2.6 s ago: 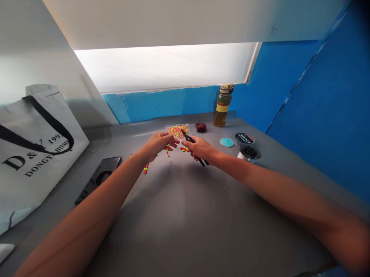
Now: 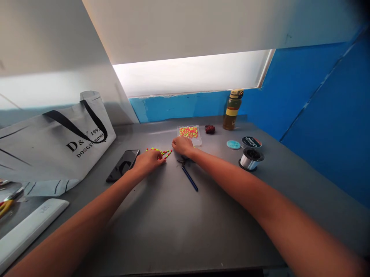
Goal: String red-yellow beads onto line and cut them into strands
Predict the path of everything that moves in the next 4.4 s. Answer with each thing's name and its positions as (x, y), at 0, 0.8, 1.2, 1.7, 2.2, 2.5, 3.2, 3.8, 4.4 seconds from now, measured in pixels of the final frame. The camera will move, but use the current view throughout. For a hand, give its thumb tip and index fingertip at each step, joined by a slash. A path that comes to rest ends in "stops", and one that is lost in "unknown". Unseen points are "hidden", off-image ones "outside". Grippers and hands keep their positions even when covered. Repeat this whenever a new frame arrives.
red-yellow bead strand: (164, 154) (159, 154) (162, 156) (158, 155) (157, 158) stops
left hand: (166, 160)/(161, 162) (162, 159)/(156, 163) (162, 161)/(157, 164) (161, 158)/(157, 159) (137, 162)/(122, 153) (137, 161)/(124, 153) (120, 178)/(104, 166) (119, 192)/(116, 173) (124, 189)/(119, 177)
right hand: (175, 146)/(174, 147) (169, 147)/(167, 147) (174, 151)/(172, 152) (163, 146)/(164, 142) (184, 173)/(176, 165) (185, 170)/(179, 163) stops

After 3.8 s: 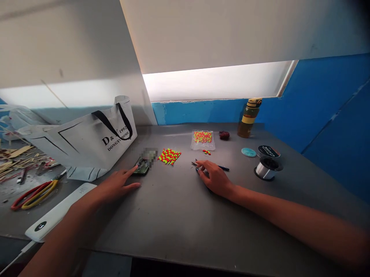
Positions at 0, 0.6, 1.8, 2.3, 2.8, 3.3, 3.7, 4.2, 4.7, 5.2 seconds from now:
right hand: (201, 171)/(195, 164) (201, 170)/(196, 164) (232, 164)/(227, 163) (228, 155)/(227, 156) (237, 160)/(231, 158) (241, 158)/(240, 158) (227, 151)/(227, 152) (232, 148)/(231, 149) (244, 147)/(241, 148) (240, 146)/(238, 145)

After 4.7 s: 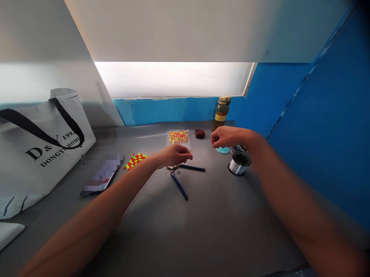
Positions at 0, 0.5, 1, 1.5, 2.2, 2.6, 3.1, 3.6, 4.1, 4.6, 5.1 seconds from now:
clear fishing line: (202, 151) (202, 147) (184, 142) (190, 143) (189, 146) (188, 144) (193, 146) stops
left hand: (196, 158)/(189, 162) (193, 152)/(187, 159) (188, 145)/(188, 148) (188, 144)/(187, 146) (189, 146)/(188, 148) (186, 145)/(187, 149) (175, 152)/(179, 152) (178, 156)/(182, 155) (177, 155)/(182, 151) (179, 156)/(181, 154) (181, 157)/(181, 159)
right hand: (217, 148)/(215, 148) (213, 147)/(212, 146) (182, 141)/(186, 150) (193, 142)/(193, 144) (189, 146)/(189, 149) (190, 144)/(191, 147) (196, 147)/(196, 149) (198, 150)/(197, 151) stops

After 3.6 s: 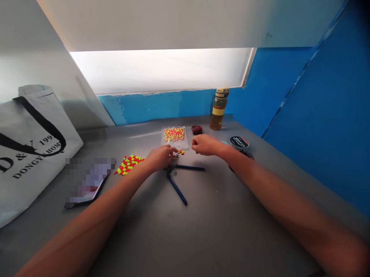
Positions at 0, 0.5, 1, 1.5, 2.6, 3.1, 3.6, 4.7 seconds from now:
clear fishing line: (191, 145) (191, 145) (191, 145) (191, 147) (183, 145) (180, 143) (182, 147) (181, 147)
left hand: (175, 156)/(179, 154) (173, 155)/(179, 150) (176, 155)/(178, 154) (178, 157)/(178, 159) (172, 143)/(175, 143) (180, 143)/(179, 143) (180, 148)/(178, 148) (182, 149)/(181, 149)
right hand: (196, 148)/(195, 150) (195, 149)/(195, 150) (196, 149)/(196, 150) (194, 150)/(195, 151) (185, 147)/(183, 151) (181, 144)/(180, 145) (184, 146)/(186, 149) (183, 148)/(184, 150)

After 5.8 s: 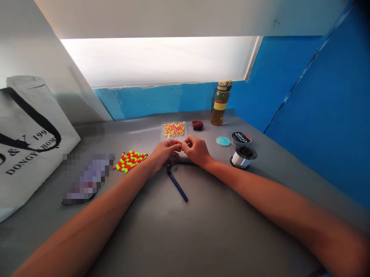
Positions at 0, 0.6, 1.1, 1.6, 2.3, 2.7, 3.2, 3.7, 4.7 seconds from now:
clear fishing line: (182, 143) (181, 143) (182, 139) stops
left hand: (183, 147)/(183, 146) (183, 146)/(183, 145) (181, 140)/(181, 140) (184, 135)/(182, 137) stops
right hand: (183, 144)/(184, 146) (184, 144)/(184, 146) (184, 139)/(185, 143) (185, 135)/(186, 140) (184, 136)/(187, 141) stops

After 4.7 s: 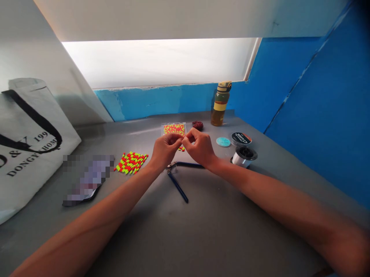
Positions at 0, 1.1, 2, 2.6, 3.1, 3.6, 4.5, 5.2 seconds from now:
left hand: (184, 139)/(184, 140) (185, 139)/(184, 139) (185, 140)/(184, 139) (183, 141)/(184, 139) (181, 139)/(183, 137) (179, 138)/(183, 136) (180, 146)/(180, 140) (178, 150)/(184, 146)

